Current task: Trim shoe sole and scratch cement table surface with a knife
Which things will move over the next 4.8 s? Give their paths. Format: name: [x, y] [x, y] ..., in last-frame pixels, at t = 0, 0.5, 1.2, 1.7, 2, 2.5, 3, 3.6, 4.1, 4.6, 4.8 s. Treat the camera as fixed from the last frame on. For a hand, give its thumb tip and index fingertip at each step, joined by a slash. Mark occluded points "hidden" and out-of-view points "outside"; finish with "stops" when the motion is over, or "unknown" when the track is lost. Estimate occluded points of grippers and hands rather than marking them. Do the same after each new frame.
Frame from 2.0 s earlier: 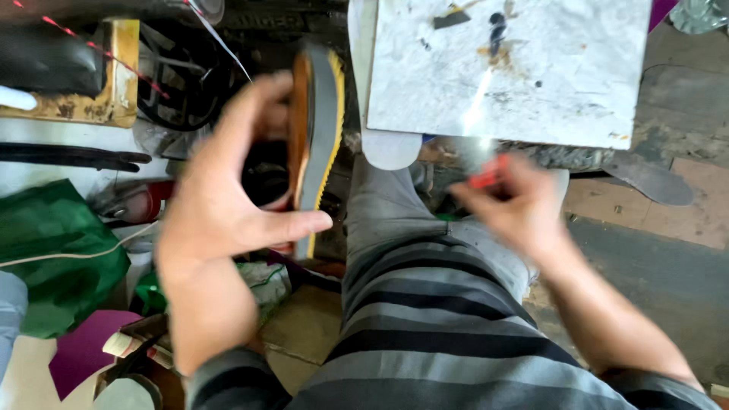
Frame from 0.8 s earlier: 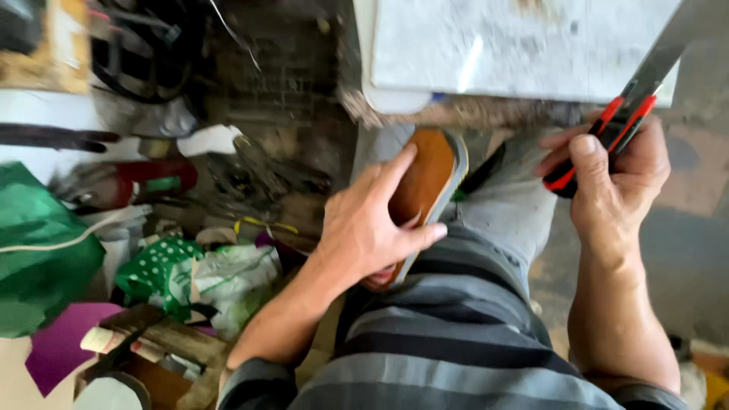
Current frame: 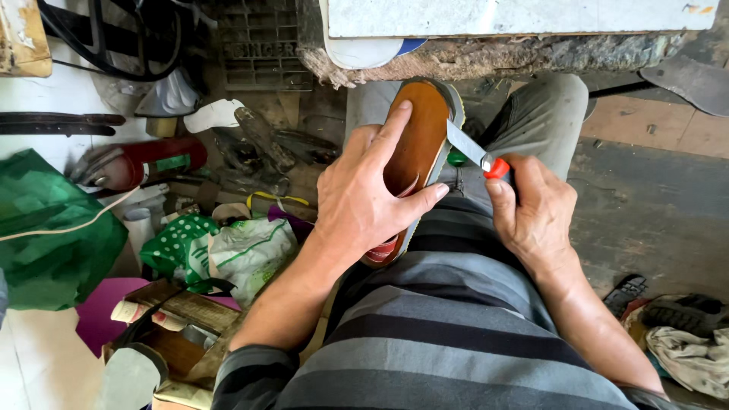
red shoe with brown insole and grey sole: [411, 169] [415, 169] [415, 170] [412, 165] [411, 163] [409, 158] [409, 150] [408, 151] [406, 152] [405, 155] [399, 150]
red and black utility knife: [494, 167] [489, 159] [494, 140] [502, 90] [502, 108] [498, 165] [482, 143] [479, 135] [477, 122] [474, 112] [503, 122]
left hand: [440, 194]/[403, 104] [444, 192]/[411, 104] [446, 189]/[416, 107] [444, 191]/[418, 106] [433, 192]/[415, 108] [433, 189]/[413, 111] [433, 187]/[413, 110] [429, 186]/[411, 109] [427, 188]/[410, 108] [426, 188]/[410, 109] [418, 188]/[407, 113]
right hand: [497, 183]/[500, 170] [487, 169]/[495, 160] [492, 149]/[510, 155] [453, 112]/[466, 95] [461, 135]/[480, 102] [498, 175]/[503, 173] [478, 155]/[490, 153] [478, 147]/[498, 153] [472, 138]/[500, 144] [467, 120]/[499, 130] [509, 134]/[518, 153]

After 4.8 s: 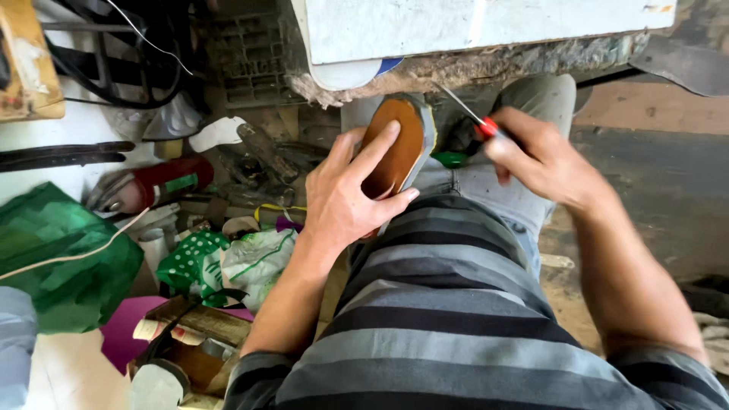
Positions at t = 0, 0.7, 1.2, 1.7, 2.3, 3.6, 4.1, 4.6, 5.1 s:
red shoe with brown insole and grey sole: [390, 162] [399, 156] [402, 150] [401, 153] [400, 151] [388, 153] [377, 164] [408, 153] [407, 152]
red and black utility knife: [486, 128] [574, 120] [637, 115] [496, 164] [474, 144] [550, 124] [563, 143] [500, 184] [489, 181]
left hand: [411, 196]/[393, 127] [417, 188]/[396, 114] [416, 189]/[402, 118] [418, 191]/[402, 116] [419, 188]/[401, 115] [413, 188]/[414, 113] [408, 187]/[418, 112] [430, 199]/[406, 110] [429, 198]/[407, 110]

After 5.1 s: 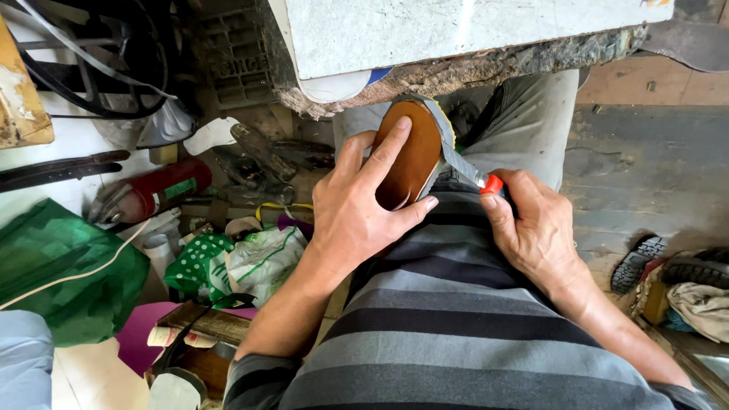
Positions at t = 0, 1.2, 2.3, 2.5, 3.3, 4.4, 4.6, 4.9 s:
red and black utility knife: [491, 183] [486, 169] [477, 162] [481, 163] [492, 174] [479, 137] [495, 127] [493, 164]
right hand: [490, 198]/[493, 182] [484, 178]/[484, 166] [478, 177]/[476, 160] [481, 176]/[481, 159] [495, 185]/[492, 168] [479, 152]/[494, 155] [495, 142]/[499, 152] [496, 176]/[502, 172]

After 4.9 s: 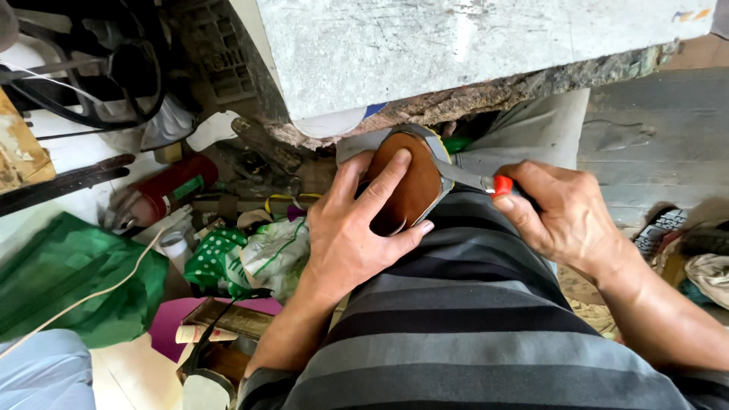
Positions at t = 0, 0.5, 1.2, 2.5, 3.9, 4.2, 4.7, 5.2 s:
red and black utility knife: [501, 186] [484, 172] [499, 158] hidden [488, 189] [486, 184] [492, 183] [497, 188]
right hand: [504, 201]/[511, 190] [484, 192]/[488, 172] [499, 163]/[494, 159] outside [486, 205]/[491, 181] [484, 199]/[489, 177] [489, 197]/[495, 179] [504, 201]/[501, 185]

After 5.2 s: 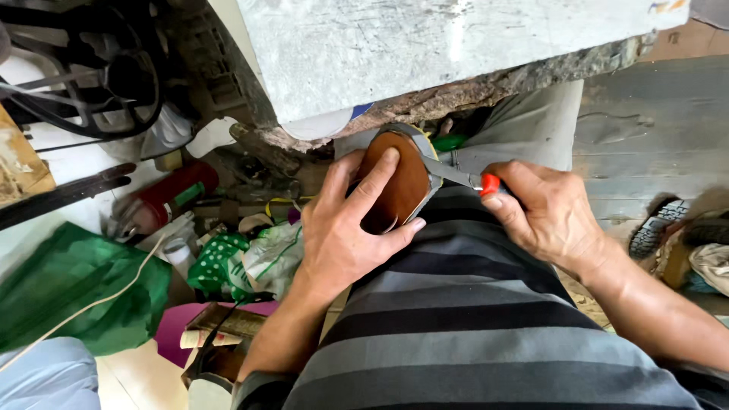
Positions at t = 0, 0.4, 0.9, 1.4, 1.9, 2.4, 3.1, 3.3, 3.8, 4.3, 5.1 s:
red shoe with brown insole and grey sole: [393, 187] [393, 186] [394, 187] [393, 187] [388, 188] [389, 186] [387, 187] [385, 188] [387, 189] [358, 208] [383, 191]
red and black utility knife: [487, 183] [469, 172] [466, 164] [468, 158] [486, 177] [464, 165] [460, 153] [472, 159] [479, 132] [536, 142] outside
left hand: [416, 224]/[392, 154] [416, 222]/[390, 154] [415, 222]/[391, 154] [416, 223]/[391, 153] [415, 223]/[388, 154] [415, 222]/[388, 157] [411, 223]/[387, 157] [410, 220]/[387, 158] [408, 218]/[390, 159] [368, 197]/[391, 165] [408, 234]/[385, 165]
right hand: [494, 196]/[492, 180] [470, 187]/[475, 171] [468, 180]/[475, 161] [465, 170]/[484, 159] [489, 188]/[495, 176] [465, 185]/[481, 167] [460, 172]/[471, 152] [470, 175]/[490, 160] [484, 141]/[488, 140] [525, 147]/[517, 157] outside

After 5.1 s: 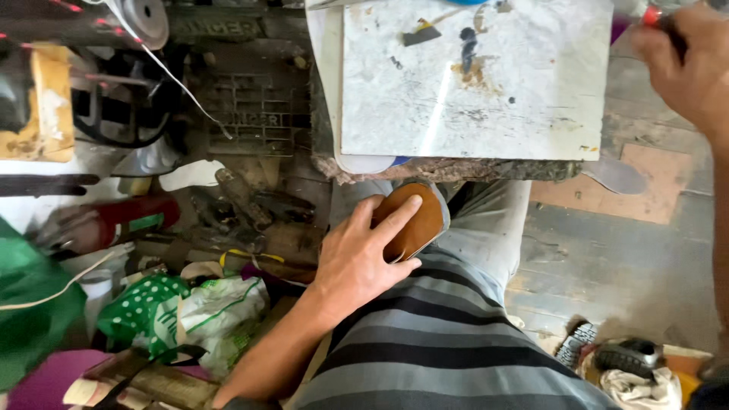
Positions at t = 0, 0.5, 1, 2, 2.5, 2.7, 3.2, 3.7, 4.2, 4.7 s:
red and black utility knife: [654, 19] [656, 126] [610, 155] [485, 234] [469, 218] [474, 221] [470, 213] [512, 219] [507, 233] [487, 230]
left hand: [414, 269]/[415, 202] [413, 271]/[415, 204] [410, 265]/[416, 207] [402, 251]/[416, 200] [404, 246]/[415, 199] [405, 249]/[415, 199] [400, 250]/[410, 198] [409, 253]/[425, 201] [414, 258]/[424, 202] [407, 245]/[415, 200]
right hand: [635, 35]/[645, 46] [662, 128]/[661, 125] unknown

